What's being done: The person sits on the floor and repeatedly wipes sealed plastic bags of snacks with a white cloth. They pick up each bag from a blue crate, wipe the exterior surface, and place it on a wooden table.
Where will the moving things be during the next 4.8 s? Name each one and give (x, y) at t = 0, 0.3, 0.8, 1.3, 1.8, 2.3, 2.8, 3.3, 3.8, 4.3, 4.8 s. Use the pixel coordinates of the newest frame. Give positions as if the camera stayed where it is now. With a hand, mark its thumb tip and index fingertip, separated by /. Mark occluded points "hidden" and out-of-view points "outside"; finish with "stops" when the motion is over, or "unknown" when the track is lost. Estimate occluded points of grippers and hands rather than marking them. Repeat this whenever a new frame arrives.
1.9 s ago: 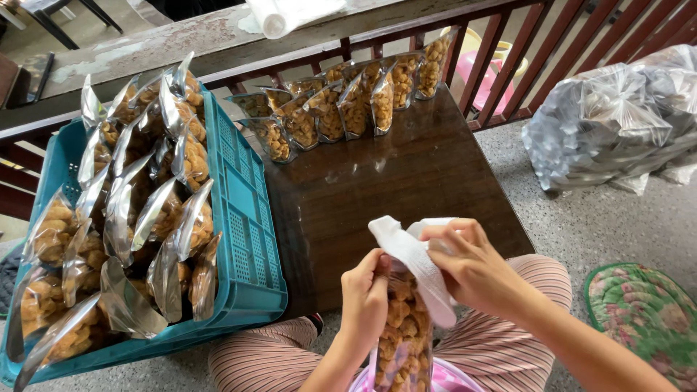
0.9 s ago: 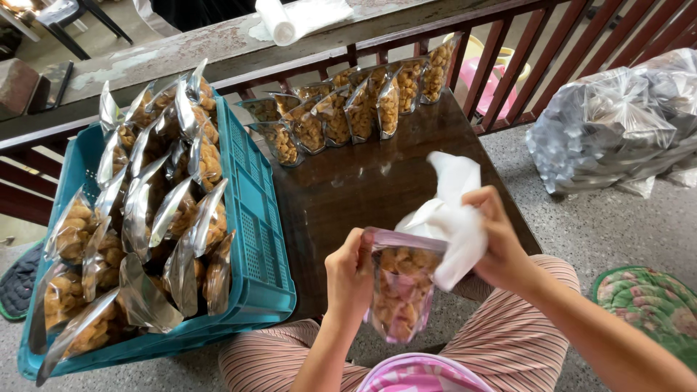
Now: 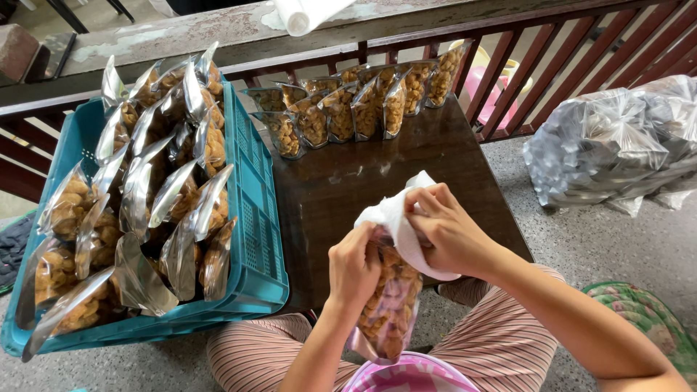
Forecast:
white cloth: (401, 223) (425, 237) (434, 255) (384, 218) (391, 199) (400, 208) (385, 213) (387, 257) (395, 262) (390, 269) (385, 247)
clear and foil snack pouch: (388, 299) (376, 288) (381, 264) (353, 239) (392, 264) (366, 242) (369, 279) (338, 223) (343, 217) (346, 220) (364, 210)
left hand: (370, 237)/(374, 231) (355, 221)/(354, 230) (333, 190)/(341, 194) (344, 209)/(353, 188) (375, 272)/(375, 210) (355, 267)/(365, 209) (336, 270)/(384, 228) (312, 235)/(329, 209) (307, 217)/(334, 199) (309, 216)/(338, 198) (340, 218)/(360, 201)
right hand: (410, 252)/(404, 225) (427, 255)/(416, 222) (408, 267)/(393, 229) (383, 255)/(378, 230) (397, 209)/(385, 200) (384, 250)/(378, 237) (377, 267)/(383, 235) (368, 281)/(362, 266) (385, 276)/(377, 260) (375, 284)/(378, 253) (360, 246)/(362, 241)

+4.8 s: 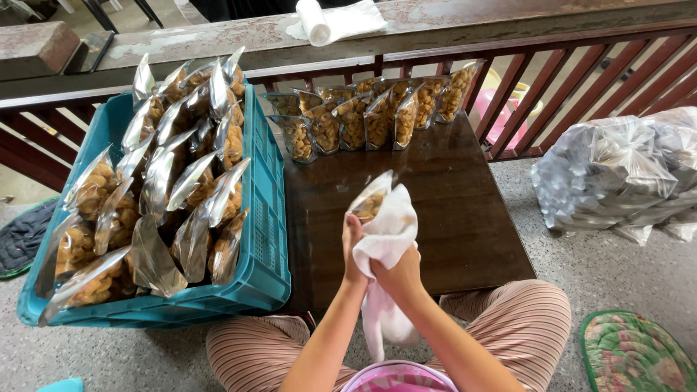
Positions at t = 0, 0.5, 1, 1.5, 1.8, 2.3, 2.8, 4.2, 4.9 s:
white cloth: (388, 250) (419, 287) (448, 244) (442, 209) (442, 209) (431, 214) (386, 222) (366, 246) (435, 293)
clear and foil snack pouch: (370, 209) (394, 209) (446, 158) (431, 119) (424, 119) stops
clear and foil snack pouch: (92, 185) (92, 185) (92, 185) (92, 185) (92, 185) (92, 185) (92, 185) (101, 192) (378, 310)
left hand: (347, 217)/(366, 203) (373, 183)/(382, 185) (438, 146)/(439, 135) (421, 118)/(411, 106) (407, 127)/(401, 105) (416, 168)/(411, 159) (351, 166)/(366, 153) (10, 162)/(16, 148) (366, 241)/(364, 237)
right hand: (364, 246)/(366, 241) (442, 264)/(444, 248) (432, 182)/(443, 162) (427, 139)/(445, 122) (421, 134)/(444, 115) (423, 171)/(417, 165) (386, 216)/(373, 210) (324, 257)/(333, 241) (383, 282)/(384, 264)

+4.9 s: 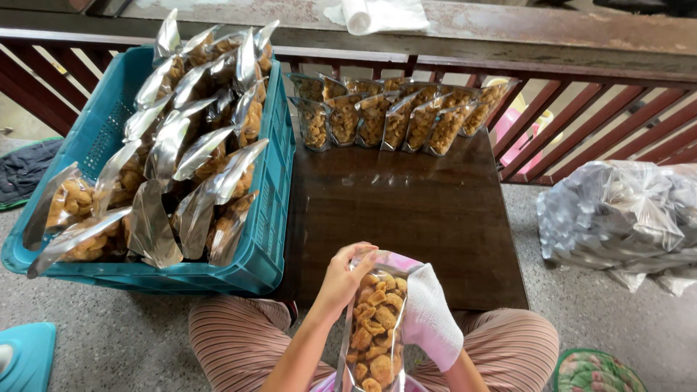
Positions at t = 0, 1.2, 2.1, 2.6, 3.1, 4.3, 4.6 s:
white cloth: (431, 314) (432, 259) (443, 263) (471, 261) (424, 245) (420, 244) (410, 228)
clear and foil snack pouch: (376, 327) (396, 331) (396, 332) (389, 326) (387, 321) (384, 243) (386, 257)
left hand: (375, 253)/(373, 248) (397, 261)/(408, 265) (392, 258)/(400, 263) (384, 259)/(381, 265) (390, 253)/(396, 245) (393, 216)/(383, 197) (367, 224)/(398, 206)
right hand: (384, 297)/(387, 278) (404, 273)/(398, 252) (418, 279)/(414, 251) (435, 276)/(433, 245) (404, 260)/(404, 225) (390, 240)/(389, 224) (380, 231)/(384, 210)

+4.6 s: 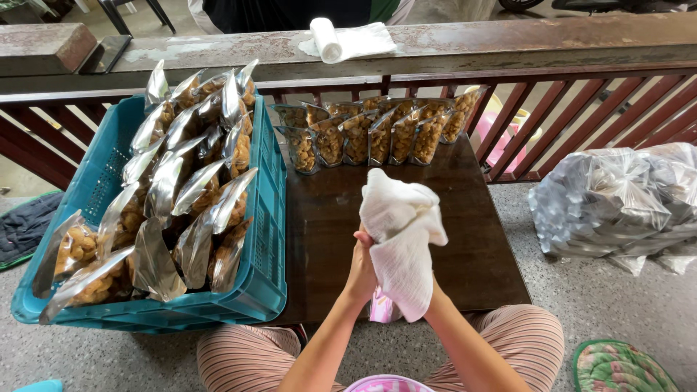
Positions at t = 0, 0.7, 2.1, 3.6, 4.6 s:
white cloth: (401, 237) (405, 241) (423, 288) (488, 245) (467, 175)
clear and foil snack pouch: (381, 267) (375, 249) (359, 217) (474, 208) (459, 126)
left hand: (356, 236)/(386, 217) (356, 244)/(380, 220) (322, 207)/(335, 192) (460, 200)/(457, 199) (449, 158)/(440, 165)
right hand: (370, 241)/(372, 222) (374, 231)/(382, 213) (380, 275)/(405, 235) (484, 213)/(487, 204) (458, 153)/(464, 149)

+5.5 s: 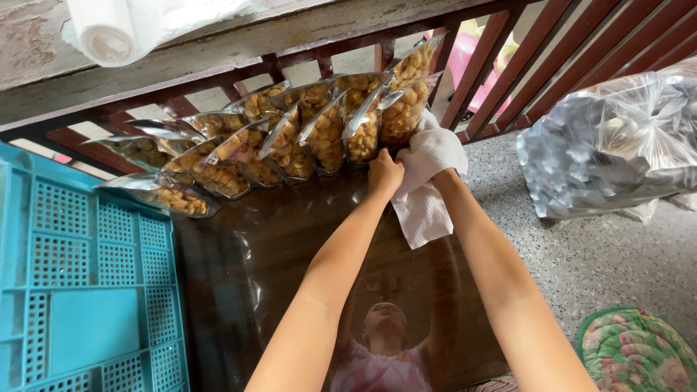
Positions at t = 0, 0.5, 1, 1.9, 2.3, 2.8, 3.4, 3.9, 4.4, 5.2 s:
white cloth: (427, 180) (418, 266) outside hidden outside outside outside outside outside outside
left hand: (399, 158)/(387, 152) (395, 281)/(392, 268) outside unknown
right hand: (418, 150)/(422, 145) (379, 265)/(384, 272) outside unknown

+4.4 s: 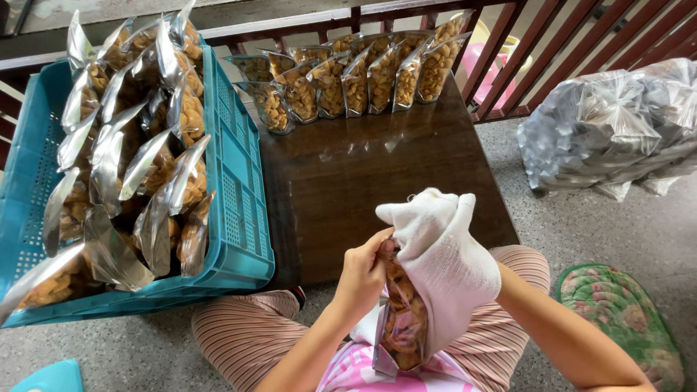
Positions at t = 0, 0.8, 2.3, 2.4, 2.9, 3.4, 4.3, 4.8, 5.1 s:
white cloth: (441, 259) (466, 223) (438, 223) (437, 218) (426, 252) (387, 218) (390, 206) (390, 219) (390, 238)
clear and foil snack pouch: (403, 310) (376, 282) (365, 266) (372, 263) (378, 242) (365, 229) (363, 218) (357, 211) (333, 199)
left hand: (388, 244)/(399, 228) (363, 220)/(365, 226) (350, 191)/(356, 199) (353, 190)/(358, 200) (336, 176)/(342, 180) (350, 205)/(374, 188) (355, 244)/(366, 194) (354, 245)/(362, 197) (318, 220)/(348, 199)
right hand: (412, 253)/(413, 238) (442, 207)/(445, 201) (382, 240)/(388, 213) (382, 220)/(386, 200) (391, 212)/(374, 206) (372, 234)/(367, 212) (373, 209)/(361, 188) (358, 212)/(370, 186) (352, 222)/(364, 172)

